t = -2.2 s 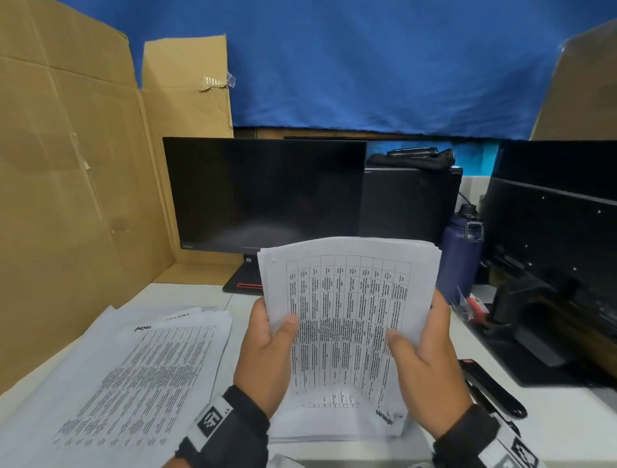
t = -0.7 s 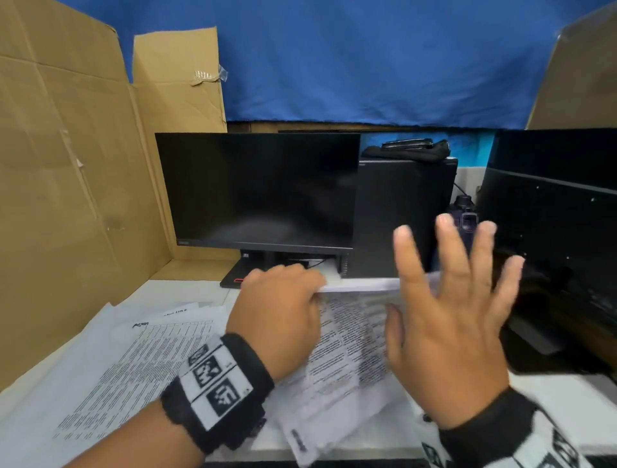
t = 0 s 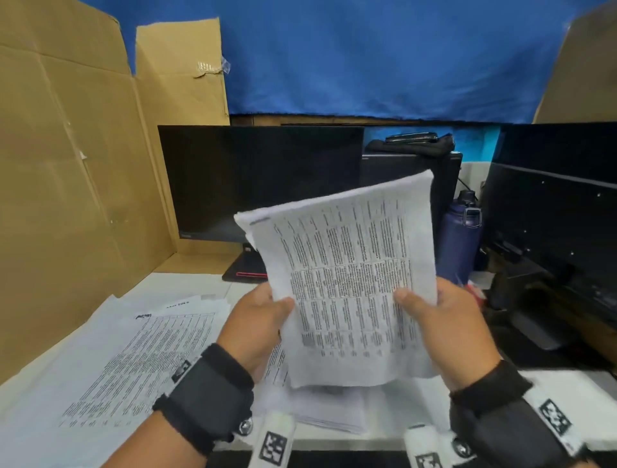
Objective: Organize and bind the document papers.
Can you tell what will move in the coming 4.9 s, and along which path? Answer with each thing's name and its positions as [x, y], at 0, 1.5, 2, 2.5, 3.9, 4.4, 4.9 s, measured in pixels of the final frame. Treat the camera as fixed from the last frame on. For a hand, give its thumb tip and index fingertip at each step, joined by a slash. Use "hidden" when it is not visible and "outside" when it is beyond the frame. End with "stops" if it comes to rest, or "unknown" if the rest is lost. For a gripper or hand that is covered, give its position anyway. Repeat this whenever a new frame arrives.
sheaf of printed papers: [347, 285] [337, 329] [340, 319] [336, 324] [316, 405] [349, 452] [353, 461]
large black stapler with orange tab: [482, 375] [482, 375] [482, 375] [482, 375] [467, 357] [417, 324] [400, 339]
left hand: [288, 301]/[298, 282] [268, 318]/[282, 320] [277, 319]/[290, 311] [271, 311]/[287, 327] [268, 352]/[262, 384] [307, 392]/[292, 429] [327, 405]/[326, 431]
right hand: [400, 288]/[392, 282] [395, 331]/[385, 312] [389, 324]/[384, 304] [387, 326]/[374, 301] [456, 361]/[480, 365] [424, 279]/[403, 299] [411, 306]/[380, 316]

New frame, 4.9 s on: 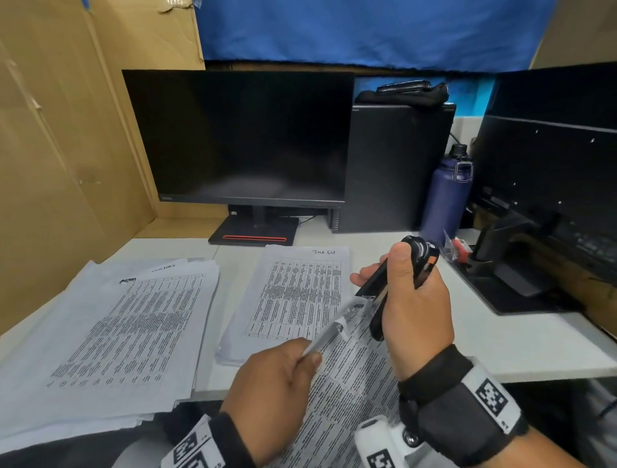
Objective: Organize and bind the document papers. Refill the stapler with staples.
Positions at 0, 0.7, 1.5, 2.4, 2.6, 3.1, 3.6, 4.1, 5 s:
sheaf of printed papers: [347, 400] [357, 402] [351, 403] [294, 314] [301, 318] [307, 318] stops
large black stapler with orange tab: [397, 280] [406, 274] [404, 273] [422, 298] [403, 314] [370, 299] [261, 302] [262, 299] [252, 299]
small red staple box: [459, 249] [459, 249] [459, 249] [459, 249] [459, 249] [459, 249] hidden hidden [411, 263]
left hand: [322, 351]/[321, 374] [329, 354]/[323, 382] [327, 351]/[324, 368] [250, 284]/[250, 290] [256, 291]/[242, 291] [319, 288]/[308, 279] [258, 308]/[275, 311] [262, 312]/[279, 306] [269, 323]/[276, 307]
right hand: [409, 247]/[374, 263] [418, 234]/[386, 264] [396, 250]/[376, 276] [411, 291]/[408, 290] [389, 304]/[389, 298] [363, 293]/[356, 297] [385, 242]/[399, 249] [445, 260]/[447, 253] [415, 270]/[426, 267]

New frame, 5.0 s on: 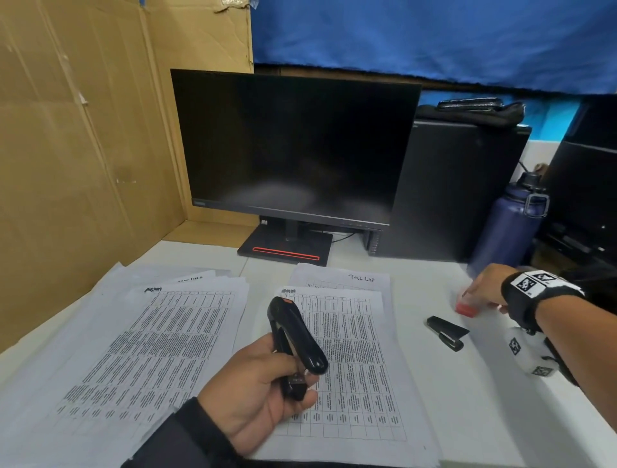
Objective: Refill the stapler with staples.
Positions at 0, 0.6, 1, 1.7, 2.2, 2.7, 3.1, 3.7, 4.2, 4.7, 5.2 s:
large black stapler with orange tab: [294, 345] [298, 348] [300, 350] [305, 353] [308, 358] [308, 360] [309, 363] [309, 363] [308, 364] [325, 379] [359, 416]
small red staple box: [468, 307] [468, 307] [470, 309] [474, 311] [481, 313] [473, 297] [464, 291] [453, 294] stops
left hand: [310, 374]/[317, 352] [308, 378]/[318, 352] [310, 382]/[320, 353] [315, 386]/[325, 356] [318, 391]/[327, 362] [319, 393]/[326, 365] [313, 394]/[328, 366] [311, 391]/[327, 369] [326, 398]/[320, 353] [305, 429]/[339, 365] [364, 404]/[383, 430]
right hand: [469, 314]/[481, 311] [465, 292]/[462, 286] [474, 302]/[474, 302] [465, 303]/[470, 299] [476, 308]/[478, 297] [479, 284]/[470, 277] [473, 268]/[463, 273] [475, 263]/[475, 259] [452, 265]/[445, 274] [376, 361]/[401, 390] [415, 306]/[421, 345]

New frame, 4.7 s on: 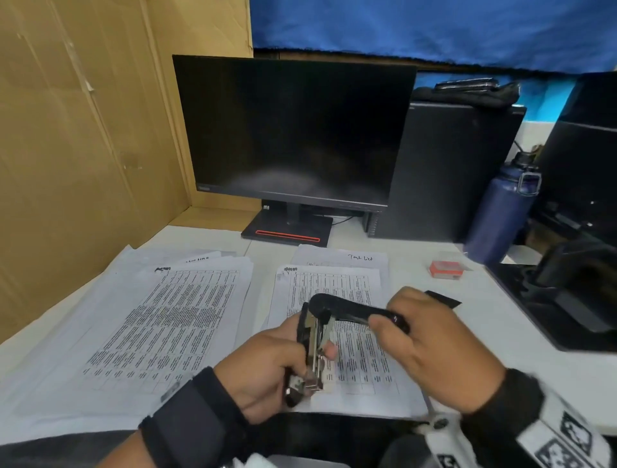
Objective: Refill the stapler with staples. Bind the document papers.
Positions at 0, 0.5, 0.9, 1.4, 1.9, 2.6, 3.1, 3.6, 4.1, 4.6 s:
sheaf of printed papers: [342, 333] [342, 333] [342, 333] [342, 333] [342, 333] [342, 333] [342, 333] [338, 323] [350, 313] [376, 257]
large black stapler with orange tab: [323, 333] [365, 375] [331, 350] [323, 347] [330, 346] [332, 365] [361, 341] [468, 302] [501, 320] [501, 320]
strip of staples: hidden hidden [343, 341] [325, 368] hidden hidden hidden hidden hidden hidden
left hand: [306, 380]/[337, 328] [358, 357]/[377, 381] [335, 331]/[354, 348] [334, 327]/[350, 347] [341, 336]/[354, 352] [330, 325]/[357, 344] [309, 287]/[309, 274] [278, 286]/[270, 288] [293, 268]/[296, 270] [303, 217]/[313, 205]
right hand: [369, 320]/[393, 346] [407, 274]/[413, 311] [349, 343]/[350, 330] [331, 359]/[322, 349] [328, 373]/[323, 365] [464, 282]/[367, 273] [351, 351]/[343, 342] [446, 316]/[455, 335] [443, 285]/[456, 258] [403, 265]/[395, 246]

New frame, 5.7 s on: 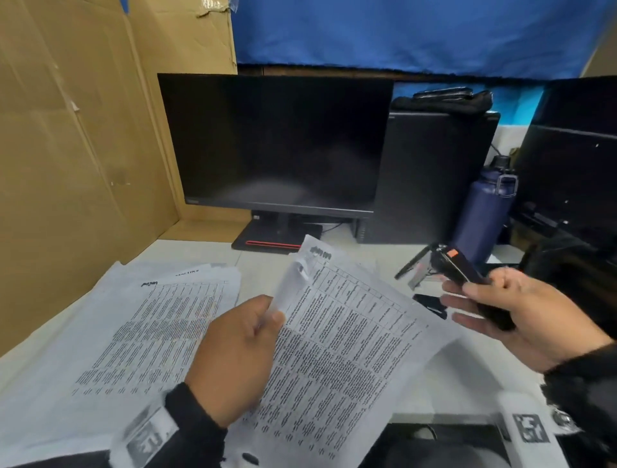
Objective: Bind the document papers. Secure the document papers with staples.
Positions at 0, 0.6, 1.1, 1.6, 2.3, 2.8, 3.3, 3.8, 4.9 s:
sheaf of printed papers: [333, 362] [346, 375] [370, 402] [389, 411] [334, 312] [339, 275] stops
large black stapler with orange tab: [468, 283] [504, 256] [445, 295] [458, 290] [485, 343] [487, 336] hidden hidden [498, 340]
small black stapler: [430, 305] [430, 305] [430, 305] [430, 305] [430, 305] [430, 305] [430, 305] [398, 263] [395, 274]
sheaf of printed papers: [154, 333] [154, 333] [154, 333] [154, 333] [154, 333] [154, 333] [148, 338] [128, 311] [346, 344]
left hand: [279, 306]/[280, 334] [295, 327]/[290, 349] [332, 359]/[330, 388] [358, 378]/[352, 376] [292, 268]/[294, 273] [175, 281]/[165, 291] [149, 295]/[128, 290] [134, 260]/[129, 224] [271, 302]/[270, 312]
right hand: [456, 286]/[478, 279] [505, 239]/[483, 236] [444, 265]/[426, 269] [463, 266]/[422, 284] [456, 330]/[475, 344] [475, 350]/[492, 342] [402, 305]/[404, 278] [392, 269]/[399, 268] [370, 296]/[375, 289]

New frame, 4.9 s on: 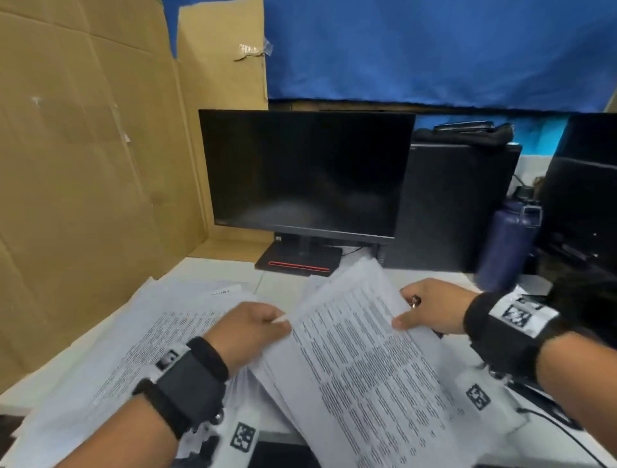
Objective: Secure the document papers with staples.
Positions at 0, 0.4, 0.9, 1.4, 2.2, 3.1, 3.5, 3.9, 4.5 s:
small black stapler: [416, 303] [333, 332] [322, 350] [317, 347] [322, 349] [331, 343] hidden hidden hidden
sheaf of printed papers: [371, 371] [346, 394] [355, 402] [360, 412] stops
left hand: [295, 324]/[294, 334] [292, 336]/[297, 336] [306, 385]/[308, 359] [307, 383]/[312, 356] [307, 382]/[311, 358] [306, 381]/[310, 360] [308, 382]/[312, 357] stops
right hand: [391, 323]/[396, 316] [339, 336]/[329, 321] [327, 351]/[323, 352] [316, 346]/[324, 350] [311, 346]/[319, 347] [326, 335]/[332, 337] [327, 339]/[322, 340] [310, 346]/[318, 347] [313, 347]/[321, 345]

